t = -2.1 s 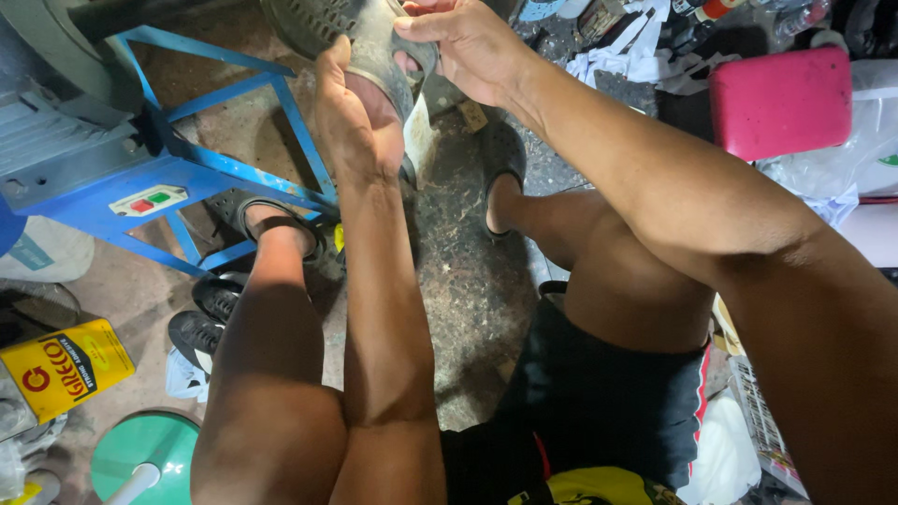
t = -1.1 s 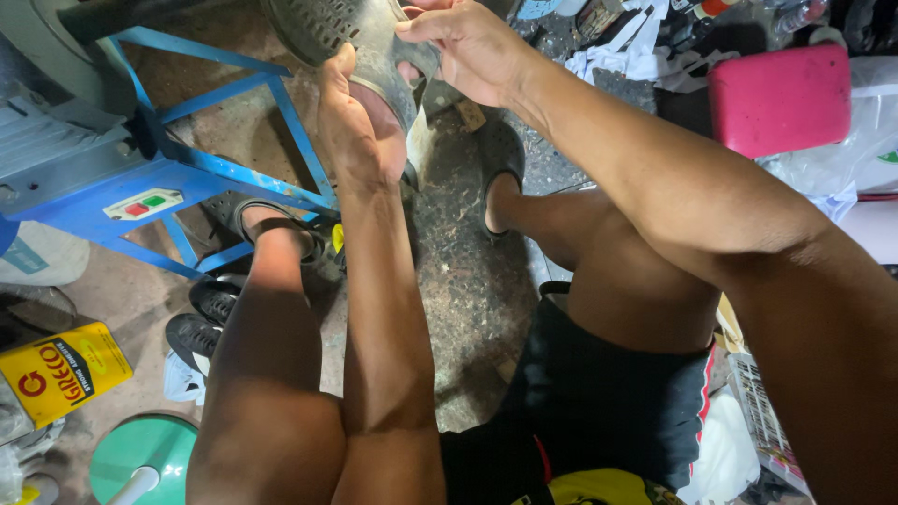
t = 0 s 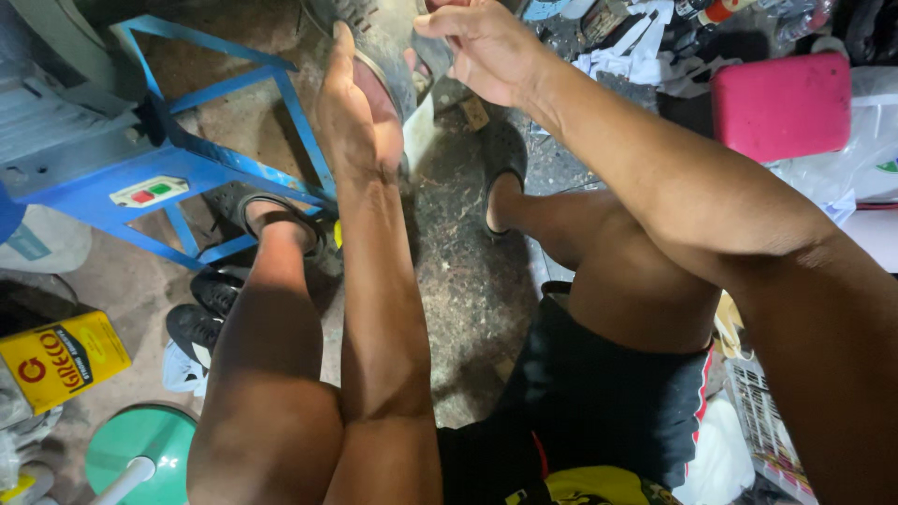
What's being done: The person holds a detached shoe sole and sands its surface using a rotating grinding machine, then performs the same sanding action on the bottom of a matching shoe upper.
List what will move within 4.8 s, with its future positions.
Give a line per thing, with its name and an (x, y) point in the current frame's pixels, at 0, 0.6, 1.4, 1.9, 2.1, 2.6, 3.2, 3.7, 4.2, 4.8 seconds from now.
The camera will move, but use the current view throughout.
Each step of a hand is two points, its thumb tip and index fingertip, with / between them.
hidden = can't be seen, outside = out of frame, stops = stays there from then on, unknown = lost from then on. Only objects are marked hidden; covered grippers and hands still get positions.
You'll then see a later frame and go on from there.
gray perforated shoe upper: (382, 31) (374, 36) (384, 31) (405, 30) (405, 35) (400, 40) (396, 42) (370, 37) stops
left hand: (339, 32)/(366, 13) (329, 27)/(349, 8) (336, 45)/(359, 20) (344, 22)/(372, 1) (344, 22)/(378, 1) (351, 29)/(363, 2) (341, 39)/(357, 11) (326, 22)/outside (332, 35)/(349, 14) (325, 34)/(347, 8)
right hand: (416, 26)/(413, 13) (405, 15)/(406, 11) (405, 28)/(394, 19) outside (419, 6)/(412, 2) (410, 19)/(399, 19) (413, 32)/(396, 21) (393, 20)/(389, 4) (393, 26)/(386, 15) (389, 27)/(384, 16)

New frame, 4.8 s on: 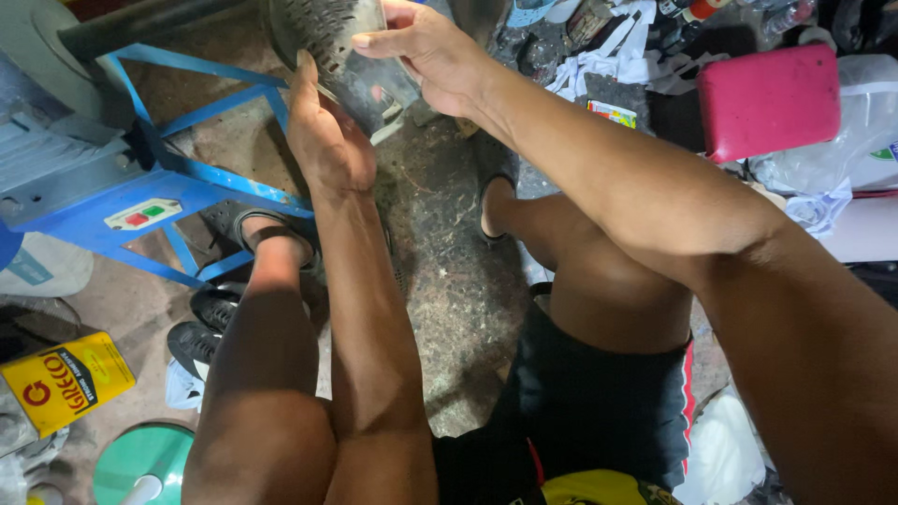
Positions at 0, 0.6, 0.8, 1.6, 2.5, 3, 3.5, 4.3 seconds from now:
gray perforated shoe upper: (344, 49) (342, 53) (349, 61) (386, 72) (390, 42) (388, 47) (378, 61) (385, 83)
left hand: (297, 56)/(319, 29) (295, 52)/(328, 30) (298, 55)/(328, 32) (342, 86)/(344, 58) (346, 48)/outside (344, 41)/outside (328, 49)/(333, 27) (349, 92)/(353, 57)
right hand: (360, 45)/(355, 35) (363, 47)/(357, 36) (366, 51)/(356, 33) (402, 74)/(388, 54) (402, 15)/(392, 2) (396, 25)/(383, 14) (386, 50)/(369, 33) (402, 40)/(378, 22)

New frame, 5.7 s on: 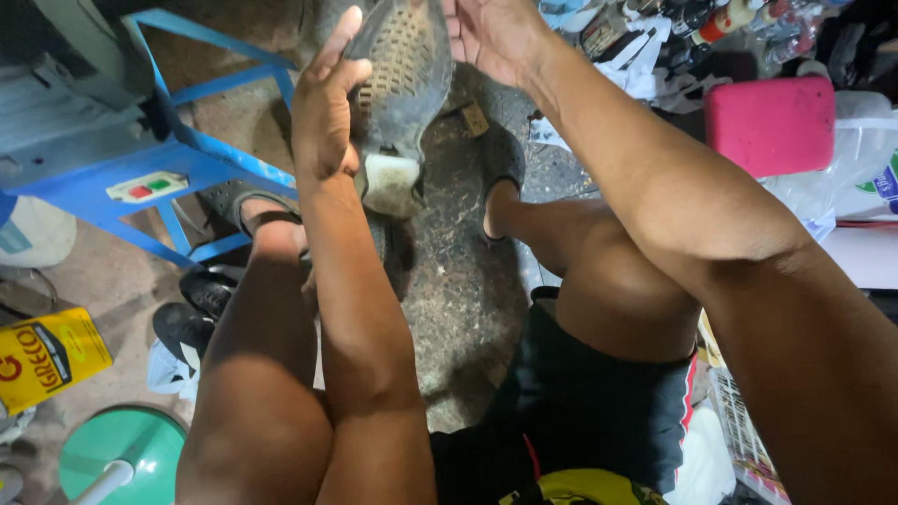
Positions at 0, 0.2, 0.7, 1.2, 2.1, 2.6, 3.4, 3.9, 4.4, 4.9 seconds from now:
gray perforated shoe upper: (401, 70) (396, 68) (391, 67) (406, 63) (422, 74) (425, 37) (392, 24) (389, 25) (386, 27) (382, 30)
left hand: (361, 76)/(354, 19) (356, 65)/(348, 12) (352, 65)/(346, 11) (367, 53)/(365, 7) (390, 66)/(370, 11) (353, 58)/(400, 105) (361, 46)/(376, 43) (363, 53)/(380, 53) (367, 57)/(383, 51) (361, 62)/(375, 56)
right hand: outside/(412, 0) outside/(431, 0) outside/(425, 6) unknown

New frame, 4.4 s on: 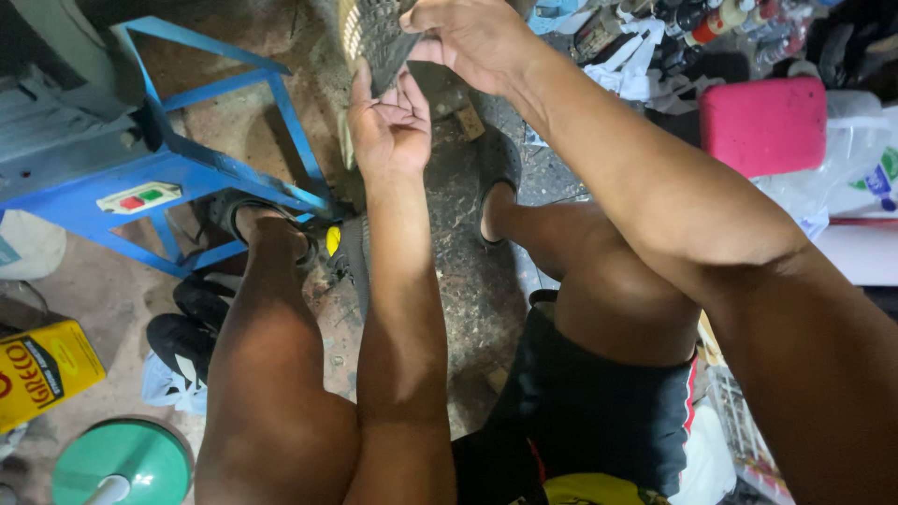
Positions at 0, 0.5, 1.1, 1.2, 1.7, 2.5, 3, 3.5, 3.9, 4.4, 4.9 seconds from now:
gray perforated shoe upper: (379, 34) (375, 37) (409, 39) (406, 37) (405, 39) (387, 43) (387, 45) (389, 39) (411, 77) (394, 60) (387, 42)
left hand: (359, 64)/(376, 58) (353, 69)/(367, 63) (357, 48)/(370, 35) (351, 37)/(372, 22) (350, 37)/(371, 26) (335, 42)/(354, 26) (301, 47)/(346, 14) (306, 44)/(356, 3) (338, 65)/(388, 40) (275, 49)/(369, 28) (256, 22)/outside
right hand: (411, 22)/(410, 7) (408, 25)/(404, 12) (436, 32)/(410, 12) (433, 22)/(409, 6) (435, 24)/(413, 12) (428, 39)/(413, 25) (420, 35)/(390, 13) (428, 33)/(411, 8) (437, 73)/(400, 31) (404, 51)/(379, 23) (400, 22)/(396, 7)

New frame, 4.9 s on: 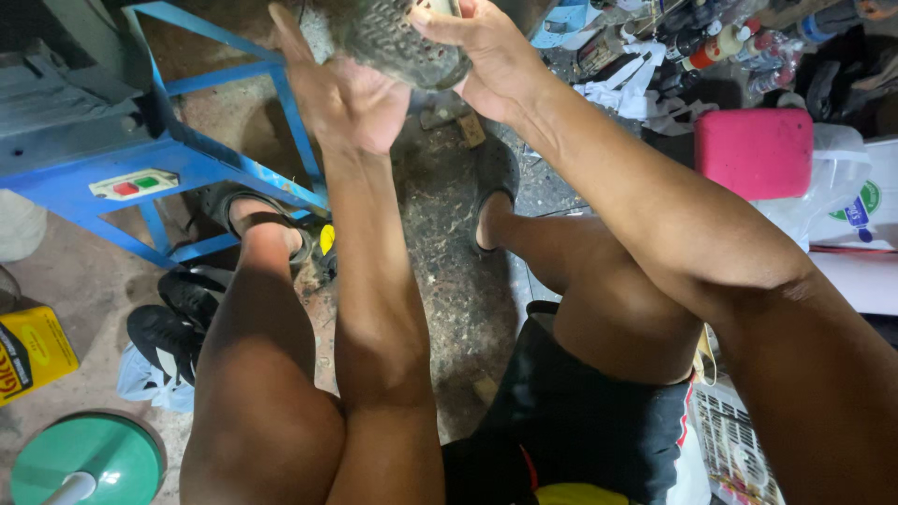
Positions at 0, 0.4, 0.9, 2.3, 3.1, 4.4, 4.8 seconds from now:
gray perforated shoe upper: (403, 42) (397, 47) (394, 52) (420, 51) (426, 47) (411, 48) (418, 79)
left hand: (272, 14)/outside (272, 35)/outside (265, 40)/outside (340, 18)/outside (338, 23)/(390, 4) (329, 25)/(384, 7) (361, 78)/(377, 66)
right hand: (418, 23)/(414, 8) (417, 34)/(406, 17) (408, 43)/(397, 24) (435, 26)/(417, 10) (444, 38)/(419, 7) (429, 36)/(408, 9) (459, 67)/(447, 50)

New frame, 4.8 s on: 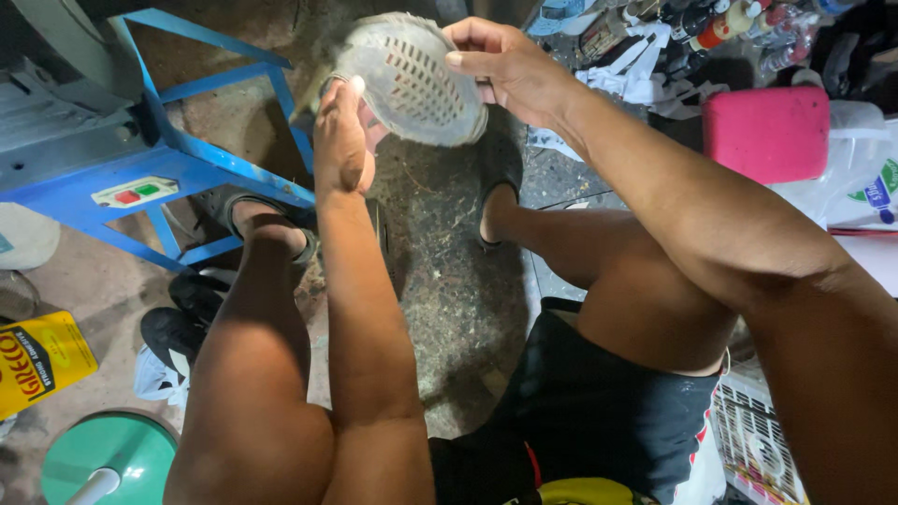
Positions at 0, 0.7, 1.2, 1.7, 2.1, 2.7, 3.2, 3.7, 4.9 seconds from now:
gray perforated shoe upper: (410, 80) (431, 104) (408, 83) (385, 40) (370, 33) (365, 31) (347, 27) (347, 29) (403, 39)
left hand: (354, 81)/(369, 69) (396, 95)/(421, 76) (347, 78)/(362, 74) (314, 59)/(336, 71) (318, 55)/(327, 35) (327, 55)/(336, 37) (318, 56)/(328, 31) (328, 66)/(336, 40) (349, 62)/(378, 32)
right hand: (449, 66)/(436, 49) (453, 76)/(454, 67) (438, 92)/(418, 63) (417, 45)/(400, 12) (415, 40)/(396, 12) (417, 34)/(402, 12) (404, 18)/(404, 3) (393, 25)/(394, 13) (434, 48)/(410, 18)

